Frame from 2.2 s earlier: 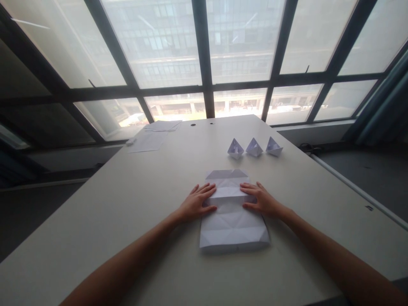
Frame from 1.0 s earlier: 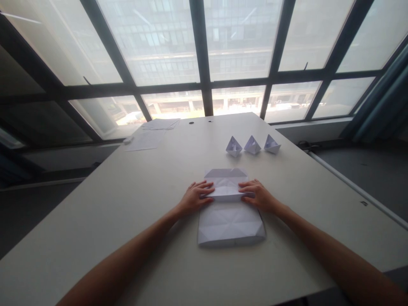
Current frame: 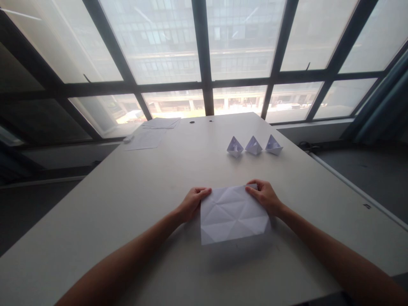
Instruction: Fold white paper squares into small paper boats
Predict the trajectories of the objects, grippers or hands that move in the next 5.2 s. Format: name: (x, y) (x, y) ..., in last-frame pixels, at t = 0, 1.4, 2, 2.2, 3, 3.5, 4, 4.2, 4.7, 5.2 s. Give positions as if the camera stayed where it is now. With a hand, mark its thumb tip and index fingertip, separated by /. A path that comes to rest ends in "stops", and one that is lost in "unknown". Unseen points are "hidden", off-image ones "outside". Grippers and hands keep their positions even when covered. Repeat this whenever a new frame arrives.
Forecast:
creased white paper sheet: (233, 214) (227, 205) (231, 203) stops
left hand: (212, 190)/(213, 197) (222, 212)/(222, 190) (223, 186)/(227, 181) (222, 187)/(227, 181) (223, 188)/(227, 181) stops
right hand: (246, 188)/(246, 188) (232, 206)/(227, 189) (224, 192)/(220, 186) (224, 192)/(221, 186) (224, 191)/(223, 192) (226, 192)/(224, 194) (227, 193)/(226, 195) (227, 193)/(226, 196) (228, 194)/(226, 196) (232, 186)/(233, 188)

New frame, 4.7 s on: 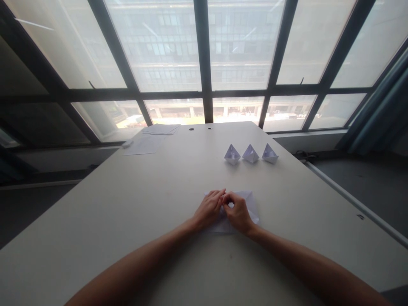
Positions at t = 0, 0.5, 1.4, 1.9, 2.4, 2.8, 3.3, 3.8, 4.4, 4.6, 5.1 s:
left hand: (222, 198)/(228, 190) (222, 198)/(227, 190) (219, 194)/(224, 193) (212, 198)/(214, 201) (213, 198)/(216, 202) (226, 210)/(231, 197) (222, 205)/(225, 193) (221, 202)/(225, 193) (223, 206)/(227, 194) (221, 207)/(226, 193) (222, 209)/(230, 197)
right hand: (224, 202)/(223, 205) (229, 194)/(230, 196) (235, 189)/(237, 189) (243, 189)/(239, 188) (239, 190)/(237, 189) (233, 202)/(227, 196) (231, 205)/(230, 189) unknown

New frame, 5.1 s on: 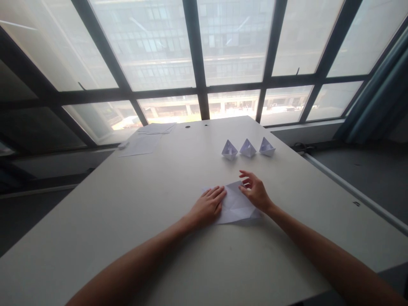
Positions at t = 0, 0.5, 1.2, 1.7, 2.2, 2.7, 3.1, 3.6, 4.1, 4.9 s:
creased white paper sheet: (231, 204) (222, 206) (220, 206) (223, 205) (221, 204) (224, 204) (224, 206) (222, 207) (222, 207) (221, 203)
left hand: (221, 204)/(228, 192) (216, 197)/(220, 189) (222, 202)/(225, 189) (223, 202)/(224, 187) (223, 202)/(221, 186) (224, 202)/(225, 187) (227, 207)/(228, 189) (225, 203)/(224, 187) (223, 202)/(223, 186) (213, 193)/(210, 180)
right hand: (241, 185)/(239, 172) (226, 217)/(223, 193) (221, 213)/(219, 195) (228, 203)/(224, 188) (222, 211)/(221, 194) (231, 200)/(228, 186) (228, 205)/(222, 189) stops

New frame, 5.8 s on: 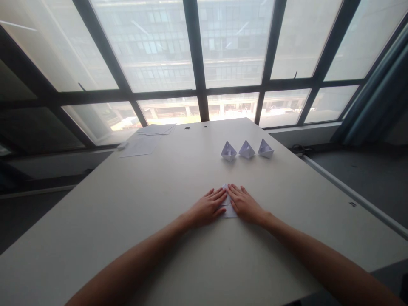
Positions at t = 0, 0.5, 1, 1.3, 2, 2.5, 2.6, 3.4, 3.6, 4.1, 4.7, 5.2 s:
creased white paper sheet: (228, 203) (232, 217) (221, 212) (220, 211) (224, 209) (221, 192) (221, 195) (221, 201) (218, 203) (217, 200) (220, 201) (222, 198)
left hand: (225, 211)/(230, 193) (228, 209)/(235, 211) (225, 205)/(226, 192) (225, 210)/(223, 188) (223, 199)/(223, 181) (212, 183)/(212, 178) (211, 183)/(213, 181) (221, 199)/(218, 196) (220, 197)/(214, 192) (214, 196)/(212, 199) (222, 205)/(225, 194) (223, 204)/(220, 189)
right hand: (232, 201)/(226, 188) (231, 199)/(222, 191) (230, 200)/(229, 195) (229, 200)/(229, 196) (232, 196)/(236, 199) (234, 188)/(236, 191) (233, 190)/(235, 192) (232, 199)/(232, 182) (227, 206)/(225, 198) (222, 215)/(219, 207) (228, 204)/(222, 191) (227, 204)/(227, 188)

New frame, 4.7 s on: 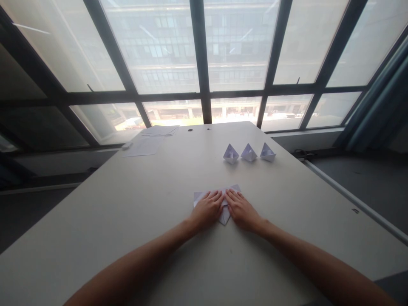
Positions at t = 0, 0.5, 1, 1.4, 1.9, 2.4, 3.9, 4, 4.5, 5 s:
creased white paper sheet: (222, 203) (224, 201) (224, 202) (223, 203) (222, 198) (226, 191) (225, 190) (225, 190) (224, 194) (226, 191)
left hand: (223, 207)/(227, 196) (224, 206)/(222, 191) (216, 201)/(217, 189) (216, 204)/(217, 190) (215, 193)/(218, 193) (221, 203)/(224, 192) (219, 199)/(209, 186) (219, 199)/(209, 185) (222, 202)/(219, 190) (216, 190)/(219, 179)
right hand: (230, 206)/(224, 194) (228, 206)/(229, 191) (233, 200)/(232, 190) (233, 202)/(232, 193) (236, 192)/(235, 194) (243, 197)/(232, 194) (234, 199)/(238, 185) (234, 199)/(238, 185) (231, 202)/(229, 188) (233, 191)/(238, 177)

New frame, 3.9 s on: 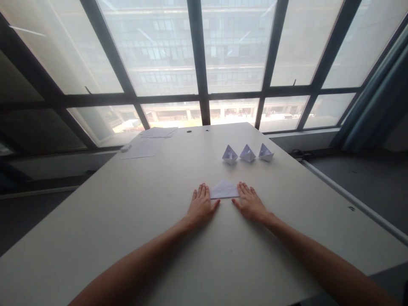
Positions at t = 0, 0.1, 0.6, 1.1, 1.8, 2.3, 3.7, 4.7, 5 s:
creased white paper sheet: (224, 190) (224, 190) (224, 194) (226, 191) (226, 205) (221, 198) (226, 194) (221, 209) (221, 205)
left hand: (218, 200)/(208, 187) (219, 199)/(209, 186) (221, 203)/(218, 190) (215, 191)/(218, 180) (220, 191)/(223, 193) (212, 183)/(218, 187) (225, 201)/(224, 197) (221, 202)/(223, 200) (223, 202)/(222, 202)
right hand: (233, 199)/(237, 185) (233, 200)/(237, 185) (230, 203)/(229, 189) (232, 191)/(237, 177) (238, 198)/(227, 197) (228, 202)/(226, 189) (227, 199)/(227, 198) (231, 209)/(224, 211) (232, 200)/(229, 200)

